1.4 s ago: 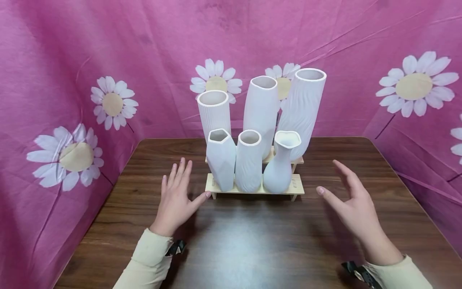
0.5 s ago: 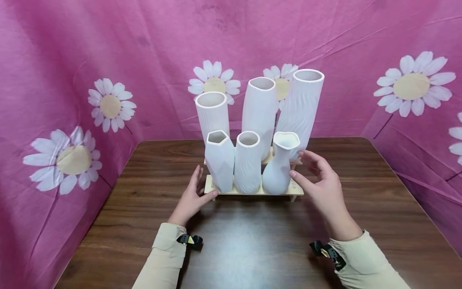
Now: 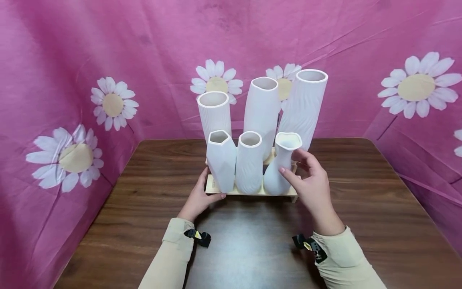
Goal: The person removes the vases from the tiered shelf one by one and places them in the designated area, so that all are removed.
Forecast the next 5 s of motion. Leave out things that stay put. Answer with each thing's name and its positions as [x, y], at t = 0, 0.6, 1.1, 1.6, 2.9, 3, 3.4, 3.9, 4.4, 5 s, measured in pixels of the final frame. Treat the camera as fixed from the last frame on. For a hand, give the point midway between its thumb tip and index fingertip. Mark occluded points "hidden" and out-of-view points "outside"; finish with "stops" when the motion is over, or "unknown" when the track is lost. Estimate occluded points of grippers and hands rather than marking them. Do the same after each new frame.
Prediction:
white bulb vase with flared rim: [280, 166] [280, 165] [290, 166] [313, 163] [339, 157] [340, 156] [345, 153] [348, 153] [355, 151] [357, 153]
right hand: [293, 159] [287, 160] [298, 161] [322, 158] [352, 147] [352, 147] [357, 145] [360, 144] [367, 143] [371, 143]

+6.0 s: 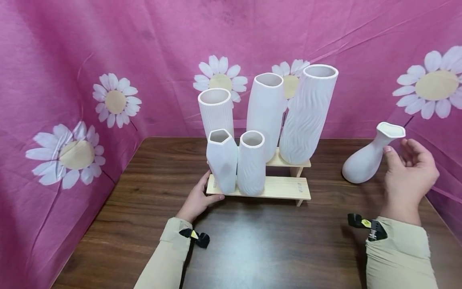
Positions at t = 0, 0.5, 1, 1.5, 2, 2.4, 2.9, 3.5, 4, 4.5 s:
short white wavy-textured vase: [251, 164] [251, 164] [251, 164] [251, 164] [251, 164] [251, 164] [251, 164] [253, 163] [253, 164] [265, 169]
right hand: [405, 143] [404, 138] [367, 142] [333, 150] [310, 156] [291, 161] [267, 161] [257, 160] [257, 162] [269, 168]

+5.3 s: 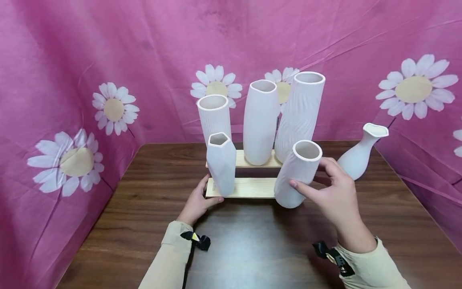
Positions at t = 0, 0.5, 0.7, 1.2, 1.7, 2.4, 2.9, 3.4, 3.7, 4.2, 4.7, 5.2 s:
short white wavy-textured vase: [297, 174] [324, 174] [333, 174] [346, 175] [352, 174] [365, 174] [370, 175] [374, 174] stops
right hand: [304, 173] [334, 171] [345, 172] [358, 170] [368, 170] [380, 170] [385, 171] [389, 170] [391, 170] [400, 164] [426, 160] [394, 163]

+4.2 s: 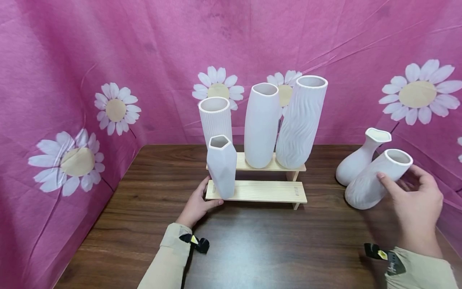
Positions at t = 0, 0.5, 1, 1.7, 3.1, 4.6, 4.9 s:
white faceted vase: [222, 166] [222, 166] [222, 166] [222, 166] [224, 166] [244, 171] [255, 173]
right hand: [403, 170] [430, 167] [396, 168] [317, 167] [239, 175] [244, 185] [255, 187]

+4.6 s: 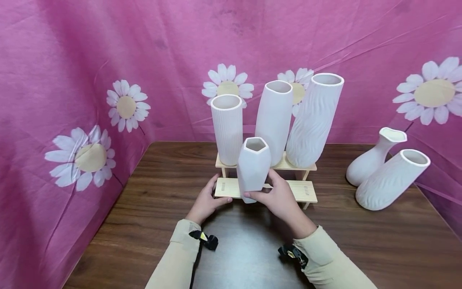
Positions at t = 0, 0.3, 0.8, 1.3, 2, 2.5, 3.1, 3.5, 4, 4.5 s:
white faceted vase: [253, 169] [265, 172] [283, 173] [307, 178] [342, 190] [364, 201] [389, 211] [402, 211] [413, 207] [415, 205]
right hand: [254, 184] [265, 186] [282, 188] [303, 192] [337, 204] [359, 215] [384, 225] [394, 221] [403, 221] [404, 216]

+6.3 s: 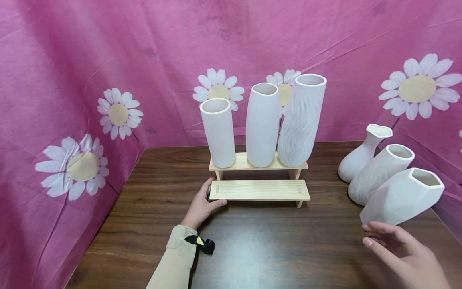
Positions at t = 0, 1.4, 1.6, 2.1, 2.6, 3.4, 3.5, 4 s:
tall white wavy-textured vase: [301, 120] [301, 120] [301, 120] [302, 120] [304, 121] [333, 116] [335, 117] [336, 127]
right hand: [376, 236] [324, 151] [319, 142] [307, 131] [309, 132] [334, 127] [336, 127] [338, 135]

